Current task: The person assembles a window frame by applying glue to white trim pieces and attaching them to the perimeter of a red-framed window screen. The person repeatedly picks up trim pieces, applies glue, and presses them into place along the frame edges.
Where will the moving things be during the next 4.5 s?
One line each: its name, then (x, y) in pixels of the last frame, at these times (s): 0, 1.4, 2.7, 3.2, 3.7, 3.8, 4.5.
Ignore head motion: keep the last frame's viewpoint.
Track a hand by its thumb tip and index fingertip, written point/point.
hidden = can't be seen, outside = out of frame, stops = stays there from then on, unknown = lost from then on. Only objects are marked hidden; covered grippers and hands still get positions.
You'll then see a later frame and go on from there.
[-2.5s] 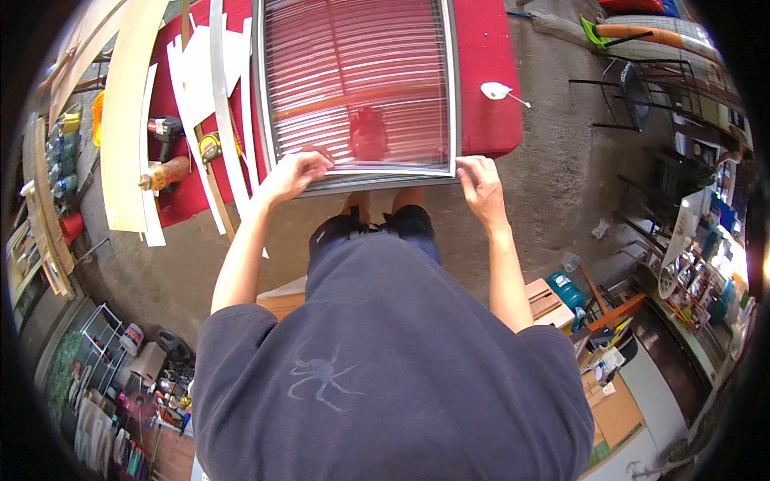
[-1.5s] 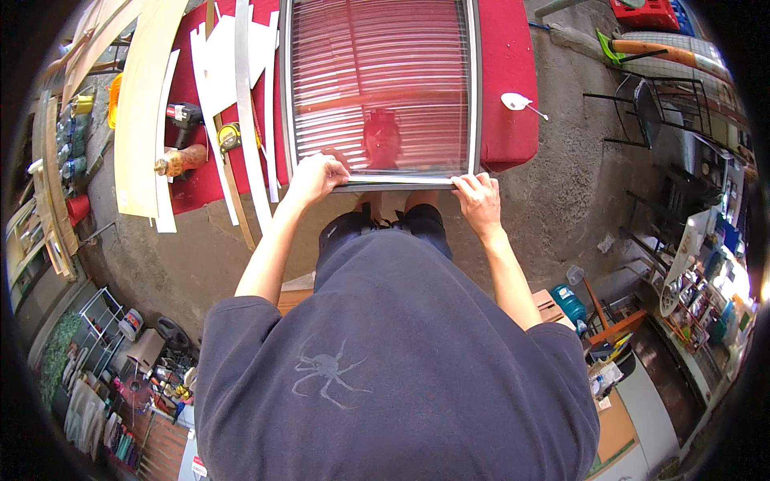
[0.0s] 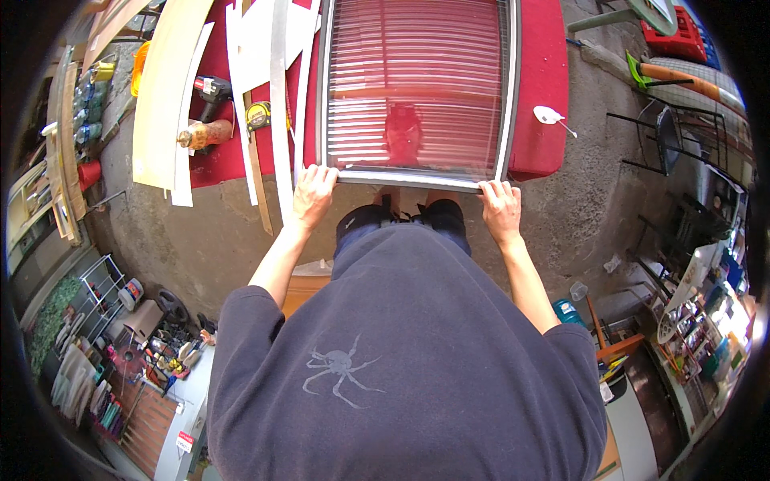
white trim strip: (407, 178) (412, 179) (431, 182) (408, 178) (389, 178) (419, 180) (408, 176)
left hand: (331, 184)/(334, 174) (333, 183)/(319, 152) (337, 185)/(338, 173) stops
right hand: (481, 195)/(482, 185) (346, 185)/(336, 171) (384, 187)/(381, 178) (481, 195)/(478, 184) (405, 187)/(403, 178) (365, 185)/(363, 175) (485, 193)/(482, 185)

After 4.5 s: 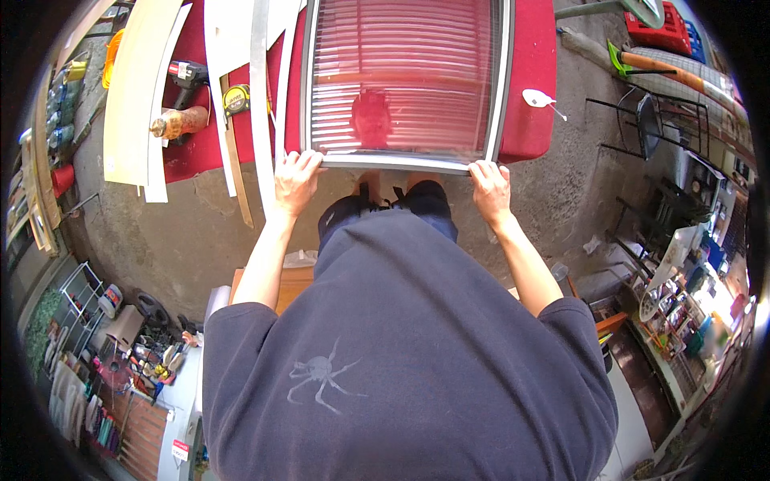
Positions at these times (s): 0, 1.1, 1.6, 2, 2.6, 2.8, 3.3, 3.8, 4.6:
gray-framed glass window panel: (404, 67) (404, 67) (404, 67) (404, 67) (404, 67) (404, 67) (402, 52) (397, 59) (346, 10)
white trim strip: (395, 160) (395, 162) (390, 159) (408, 159) (395, 157) (393, 158) (392, 161) (388, 163) outside
left hand: (319, 167)/(320, 156) (318, 168)/(319, 158) (327, 169)/(325, 157) (326, 165)/(325, 151) (320, 166)/(320, 157) (320, 167)/(320, 156) (383, 182)/(380, 187) (413, 161)/(408, 168) outside
right hand: (474, 176)/(471, 168) (473, 178)/(469, 165) (410, 168)/(408, 162) (343, 162)/(340, 153) (470, 174)/(468, 170) (464, 174)/(466, 166) outside outside (439, 135)/(445, 128)

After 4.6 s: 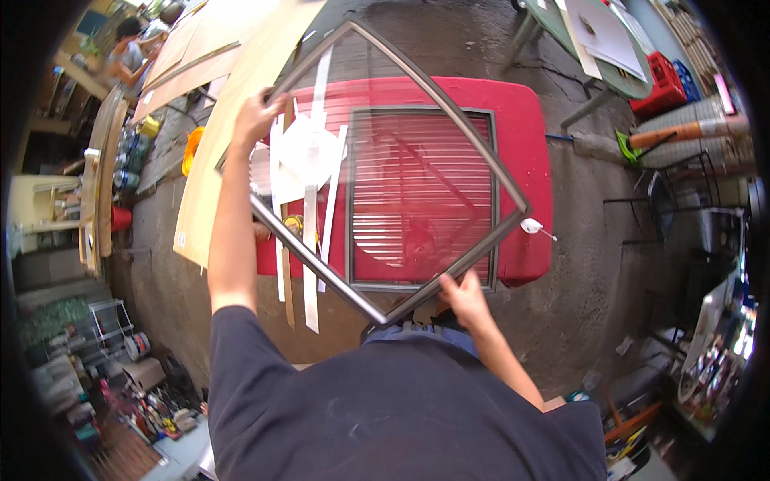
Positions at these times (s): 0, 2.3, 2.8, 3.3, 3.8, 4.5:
gray-framed glass window panel: (373, 168) (421, 197) stops
white trim strip: (295, 79) (416, 107) stops
white trim strip: hidden (288, 171) (278, 180) (292, 198) (381, 204) (442, 184)
left hand: (285, 98)/(276, 96) (280, 205)/(272, 204) (282, 195)/(281, 192) (306, 223)/(299, 220) (386, 262)/(391, 252) (456, 270)/(440, 252)

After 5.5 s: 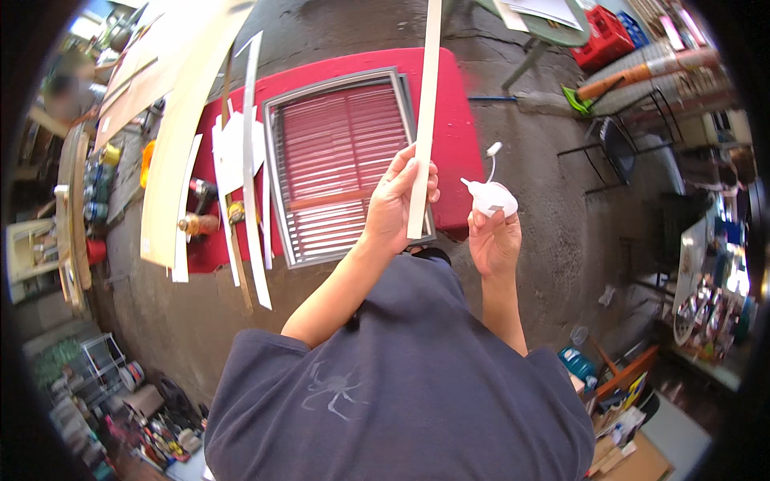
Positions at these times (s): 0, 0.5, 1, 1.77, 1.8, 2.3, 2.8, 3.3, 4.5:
white trim strip: (427, 114) (575, 178) (593, 223) (585, 216) (585, 216) (582, 210) (582, 204) (588, 211) (604, 235)
small white glue bottle: (492, 198) (616, 277) (644, 313) (634, 305) (634, 304) (633, 291) (635, 277) (644, 265) (681, 247)
left hand: (411, 163)/(421, 141) (555, 193)/(563, 180) (577, 228)/(581, 219) (569, 223)/(574, 215) (568, 222)/(573, 214) (567, 216)/(572, 208) (563, 213)/(569, 203) (564, 221)/(573, 210) (573, 245)/(586, 236)
right hand: (503, 212)/(493, 192) (590, 284)/(586, 256) (600, 315)/(600, 286) (592, 310)/(592, 279) (591, 309)/(591, 279) (590, 301)/(587, 275) (598, 286)/(598, 264) (616, 272)/(619, 255) (675, 249)/(673, 238)

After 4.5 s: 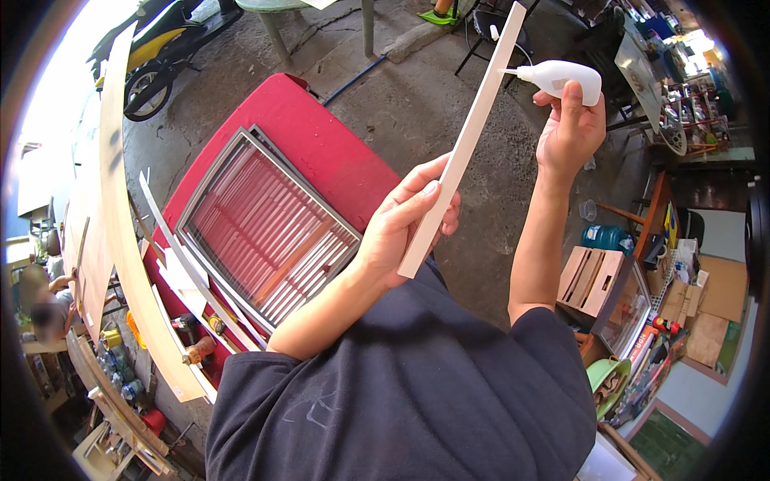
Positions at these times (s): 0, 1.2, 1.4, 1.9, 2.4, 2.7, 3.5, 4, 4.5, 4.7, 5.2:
white trim strip: (467, 142) (478, 157) (472, 156) (363, 157) (278, 233) (301, 276) (322, 279) (325, 277) (324, 281) (326, 283) (320, 292)
small white glue bottle: (562, 81) (594, 52) (600, 58) (465, 109) (370, 170) (361, 181) (367, 179) (353, 186) stops
left hand: (433, 182)/(453, 156) (435, 200)/(459, 174) (429, 194)/(450, 171) (346, 185)/(355, 168) (270, 290)/(271, 276) (274, 322)/(277, 313) (291, 315)/(295, 306) (296, 310)/(298, 301) (299, 310)/(298, 308) (301, 312)/(297, 309) (294, 335)/(285, 327)
right hand: (574, 85)/(568, 74) (602, 52)/(597, 49) (613, 63)/(605, 52) (471, 112)/(461, 101) (368, 173)/(370, 163) (361, 185)/(365, 173) (362, 189)/(369, 170) (366, 244)/(356, 231) (368, 252)/(355, 245) stops

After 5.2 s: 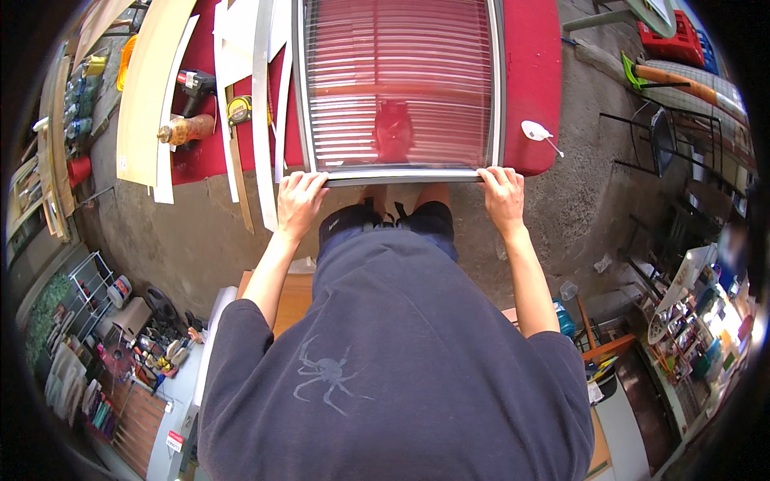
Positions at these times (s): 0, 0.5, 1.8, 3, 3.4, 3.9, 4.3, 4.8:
white trim strip: (402, 174) (400, 175) (436, 173) (407, 174) stops
left hand: (326, 191)/(325, 175) (326, 190)/(327, 179) (328, 190)/(328, 176) (339, 189)/(319, 159) (337, 187)/(318, 160) (337, 187)/(317, 160) (336, 187)/(318, 159) (334, 187)/(325, 162)
right hand: (482, 184)/(481, 171) (478, 183)/(479, 170) (389, 182)/(388, 176) (354, 187)/(351, 171) (341, 188)/(333, 169) (344, 189)/(338, 170) (349, 182)/(345, 167) (351, 180)/(346, 165)

